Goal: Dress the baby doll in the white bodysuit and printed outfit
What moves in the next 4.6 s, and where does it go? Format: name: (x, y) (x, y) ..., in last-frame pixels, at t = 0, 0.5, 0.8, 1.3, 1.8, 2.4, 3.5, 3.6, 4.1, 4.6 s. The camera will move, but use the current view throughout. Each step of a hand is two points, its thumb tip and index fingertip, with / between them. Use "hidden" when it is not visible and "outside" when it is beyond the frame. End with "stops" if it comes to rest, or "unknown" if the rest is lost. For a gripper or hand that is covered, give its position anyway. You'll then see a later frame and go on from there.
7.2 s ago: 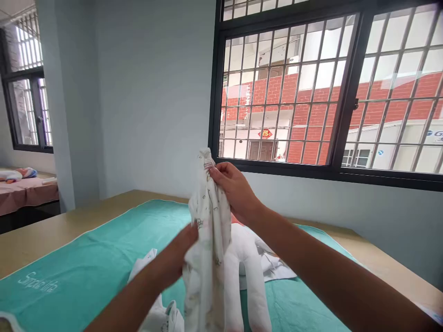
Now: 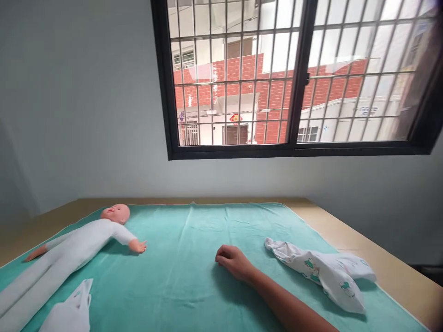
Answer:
white baby shirt with teal print: (71, 312) (71, 312) (128, 286) (186, 259) (255, 261) (265, 243) (217, 244) (213, 247) (206, 251) (210, 256)
right hand: (217, 258)/(217, 261) outside unknown

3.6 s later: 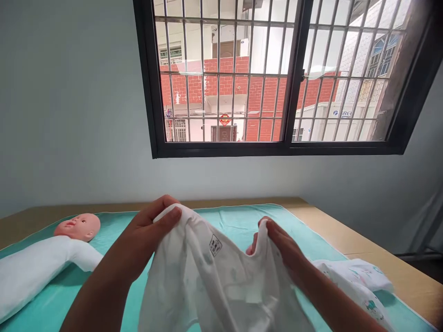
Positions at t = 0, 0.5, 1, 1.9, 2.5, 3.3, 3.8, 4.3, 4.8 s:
white baby shirt with teal print: (218, 281) (206, 286) (210, 287) (190, 268) (180, 270) (182, 269) (185, 270) stops
left hand: (182, 205)/(175, 224) (189, 217)/(182, 232) (169, 232)/(158, 246) (167, 247)/(164, 242) (206, 245)/(208, 241) (230, 269)/(232, 272) (239, 282)/(245, 284) (245, 294)/(244, 294) (244, 292)/(244, 292)
right hand: (268, 220)/(263, 236) (277, 306)/(267, 288) (254, 232)/(248, 241) (229, 228)/(227, 228) (233, 248)/(244, 257) (236, 227)/(242, 236) (239, 223)/(241, 229) (244, 228)/(246, 222) (255, 217)/(258, 212)

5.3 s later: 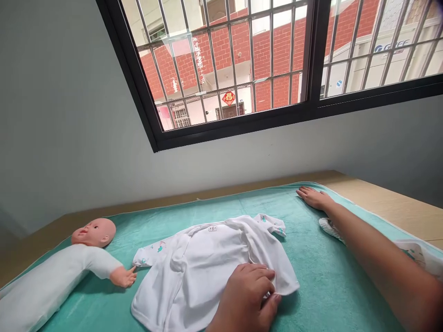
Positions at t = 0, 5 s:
baby doll with white cloth body: (42, 288) (179, 245)
white baby shirt with teal print: (208, 269) outside
right hand: (298, 191)/(297, 189) (196, 219)/(190, 215)

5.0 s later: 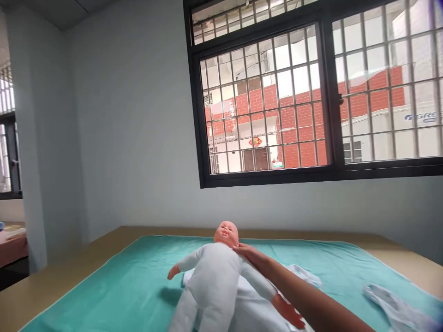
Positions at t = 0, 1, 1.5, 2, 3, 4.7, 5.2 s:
baby doll with white cloth body: (213, 279) (269, 297) (261, 274) (261, 294) (253, 303) (261, 294) (247, 287)
white baby shirt with teal print: (255, 306) (255, 306) (231, 301) (215, 297) (219, 300) (230, 286) (226, 277)
right hand: (245, 250)/(237, 247) (288, 261)/(273, 247) (284, 259)/(267, 243) (277, 263)/(277, 254) (224, 264)/(225, 264) (270, 259)/(280, 271) (270, 267)/(259, 265)

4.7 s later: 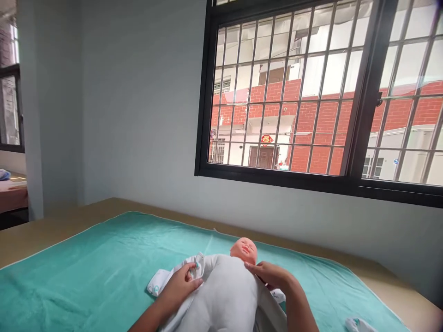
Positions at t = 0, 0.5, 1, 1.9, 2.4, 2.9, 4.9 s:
baby doll with white cloth body: (227, 297) (213, 289) (209, 294) (206, 299) (200, 295) (202, 298) (197, 299)
white baby shirt with teal print: (188, 288) (178, 280) (178, 280) (186, 277) (184, 279) (184, 280) (179, 304)
left hand: (201, 278)/(199, 269) (185, 247)/(182, 252) (200, 251)/(198, 259) (210, 273)/(210, 283) (184, 305)/(182, 290) (181, 310)/(181, 313) (177, 266)/(185, 255)
right hand: (246, 263)/(254, 277) (242, 274)/(232, 268) (231, 277)/(225, 275) (222, 278)/(214, 273) (221, 279)/(212, 273) (221, 279)/(213, 273) (220, 275)/(211, 266)

